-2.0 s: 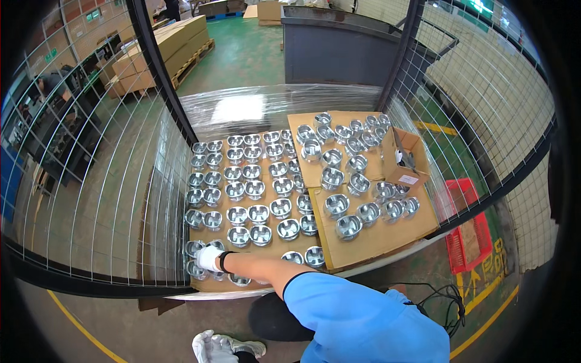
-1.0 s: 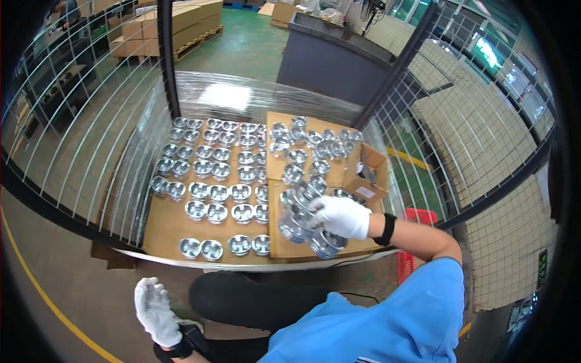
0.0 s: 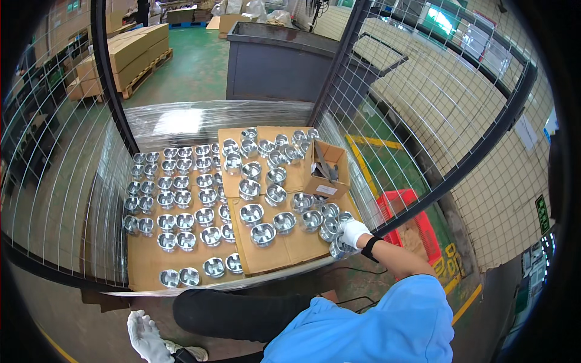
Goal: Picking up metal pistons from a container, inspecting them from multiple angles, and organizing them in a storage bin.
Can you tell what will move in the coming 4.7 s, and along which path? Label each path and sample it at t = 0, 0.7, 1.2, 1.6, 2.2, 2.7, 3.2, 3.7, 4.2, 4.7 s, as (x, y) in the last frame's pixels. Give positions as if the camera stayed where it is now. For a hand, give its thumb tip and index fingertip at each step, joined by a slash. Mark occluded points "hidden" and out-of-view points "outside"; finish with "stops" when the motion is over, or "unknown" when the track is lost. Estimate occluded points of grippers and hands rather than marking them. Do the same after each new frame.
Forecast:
bunch of shiny metal pistons: (340, 236) (342, 226) (328, 229) stops
shiny metal piston: (132, 224) (132, 224) (132, 224) (132, 224) (132, 224) (131, 228) (116, 253) outside outside outside
left hand: (140, 325)/(135, 311) (130, 326)/(131, 317) (131, 339)/(131, 332) (134, 345)/(137, 338) (138, 352)/(140, 341) (136, 350)/(135, 339) (132, 337)/(135, 326) (114, 359)/(108, 340) outside outside
right hand: (343, 239)/(340, 235) (352, 231)/(343, 228) (191, 243)/(178, 229) (131, 206)/(126, 200) (151, 223)/(141, 220) (132, 228)/(136, 226) (123, 257)/(126, 253) (123, 345)/(101, 337) outside outside

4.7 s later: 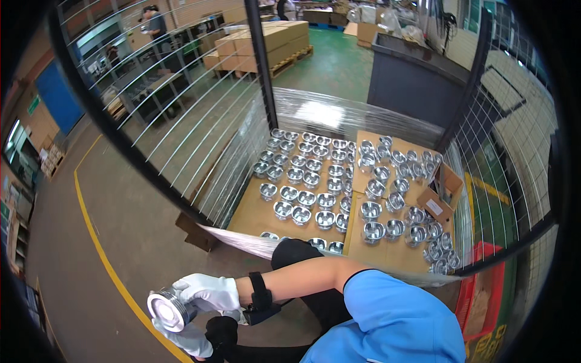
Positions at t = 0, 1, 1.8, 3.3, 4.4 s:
shiny metal piston: (171, 309) (200, 264) (197, 272) stops
left hand: (162, 322)/(153, 300) (184, 277)/(191, 261) (210, 271)/(190, 260) (187, 281)/(194, 264) (189, 281)/(194, 262)
right hand: (181, 302)/(178, 302) (217, 261)/(208, 261) (222, 260)/(214, 260) (222, 260)/(211, 261) (225, 257)/(215, 259)

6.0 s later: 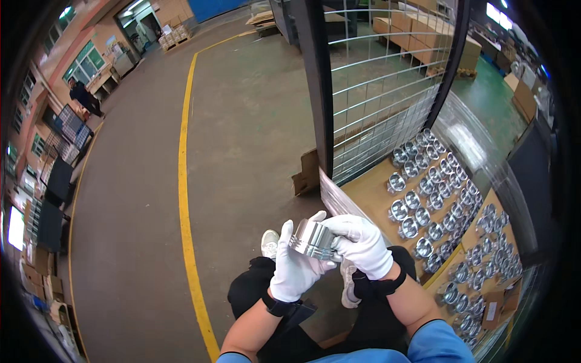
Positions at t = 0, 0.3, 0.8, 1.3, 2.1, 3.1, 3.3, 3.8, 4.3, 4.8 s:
shiny metal piston: (314, 240) (303, 248) (306, 242) (310, 243) (307, 245) (294, 253) (281, 266) (286, 266) (298, 255) (292, 254)
left hand: (285, 221)/(325, 218) (272, 228)/(310, 213) (270, 231)/(301, 211) (315, 274)/(284, 209) (323, 264)/(289, 218) (293, 273)/(281, 239) (270, 277)/(272, 243) (300, 268)/(283, 251) (310, 284)/(286, 220) (288, 278)/(290, 224)
right hand: (333, 243)/(326, 227) (324, 258)/(315, 233) (315, 262)/(313, 228) (332, 252)/(320, 218) (320, 258)/(316, 217) (308, 274)/(298, 224) (289, 289)/(277, 242) (300, 273)/(289, 243) (318, 259)/(308, 246) (312, 258)/(299, 247)

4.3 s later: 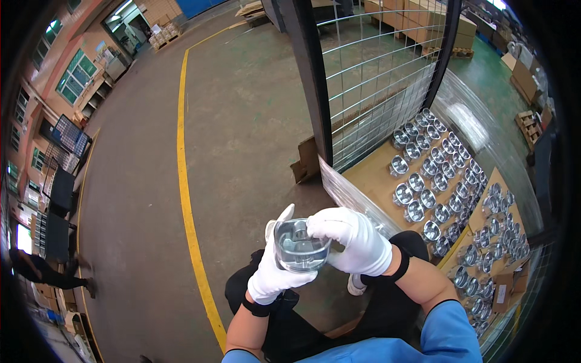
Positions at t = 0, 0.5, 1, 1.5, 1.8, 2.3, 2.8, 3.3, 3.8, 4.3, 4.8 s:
shiny metal piston: (301, 245) (295, 244) (287, 226) (307, 232) (276, 223) (284, 233) (281, 248) (280, 242) (306, 228) (311, 225) (397, 173)
left hand: (316, 275)/(288, 209) (292, 270)/(292, 213) (310, 251)/(266, 208) (322, 259)/(284, 214) (291, 249)/(266, 202) (274, 261)/(286, 208) (272, 268)/(285, 212) (276, 266)/(279, 208) (301, 252)/(297, 203) (298, 230)/(303, 197) (259, 211)/(277, 205)
right hand: (323, 248)/(311, 235) (317, 248)/(302, 237) (296, 308)/(313, 292) (302, 297)/(303, 288) (315, 282)/(314, 265) (304, 256)/(307, 211) (302, 277)/(302, 236) (303, 265)/(308, 212) (322, 245)/(324, 227) (328, 226)/(332, 222) (408, 179)/(404, 177)

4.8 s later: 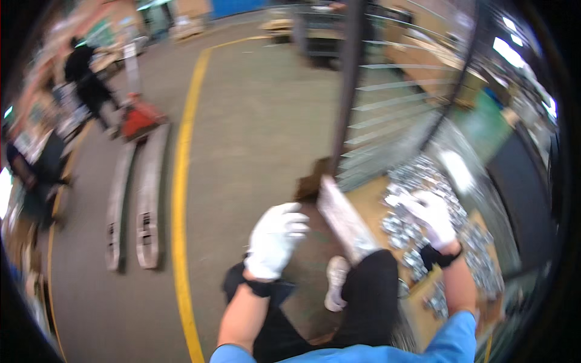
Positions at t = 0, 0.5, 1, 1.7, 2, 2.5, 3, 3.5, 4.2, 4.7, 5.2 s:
shiny metal piston: (398, 199) (360, 206) (369, 196) (332, 213) (309, 223) (258, 241) (252, 236) (254, 237) (259, 233) (335, 250) (370, 196)
left hand: (278, 211)/(294, 208) (268, 214)/(285, 214) (278, 219)/(294, 221) (246, 215)/(271, 221) (235, 215)/(260, 211) (262, 215)/(278, 222) (257, 213)/(274, 217) (247, 219)/(266, 219) (268, 213)/(280, 217) (330, 223)/(342, 226) (306, 206)/(322, 207)
right hand: (407, 204)/(402, 203) (361, 212)/(364, 214) (365, 201)/(367, 206) (422, 172)/(417, 168) (384, 196)/(381, 191) (341, 221)/(336, 217) (367, 202)/(362, 198) (352, 221)/(352, 217) (370, 222)/(370, 224) (351, 243)/(353, 236) (374, 196)/(378, 198)

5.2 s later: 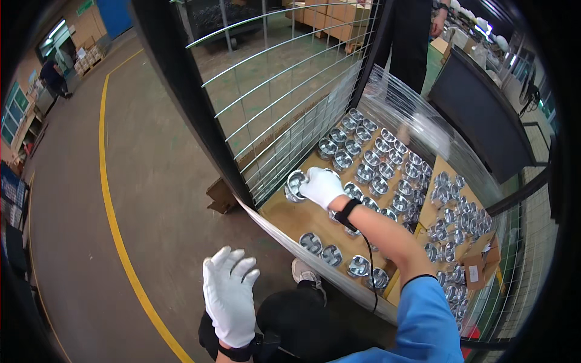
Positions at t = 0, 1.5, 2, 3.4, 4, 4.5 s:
shiny metal piston: (297, 185) (282, 212) stops
shiny metal piston: (310, 243) (301, 226) (228, 303) (227, 313) (211, 322) (216, 319)
left hand: (206, 265)/(229, 251) (232, 261)/(251, 255) (192, 290)/(234, 266) (190, 290)/(240, 285) (170, 303)/(211, 287) (184, 297)/(222, 279)
right hand: (301, 187)/(308, 185) (305, 224)/(312, 221) (280, 295)/(275, 286) (253, 300)/(233, 293) (238, 327)/(210, 297) (230, 325)/(220, 295)

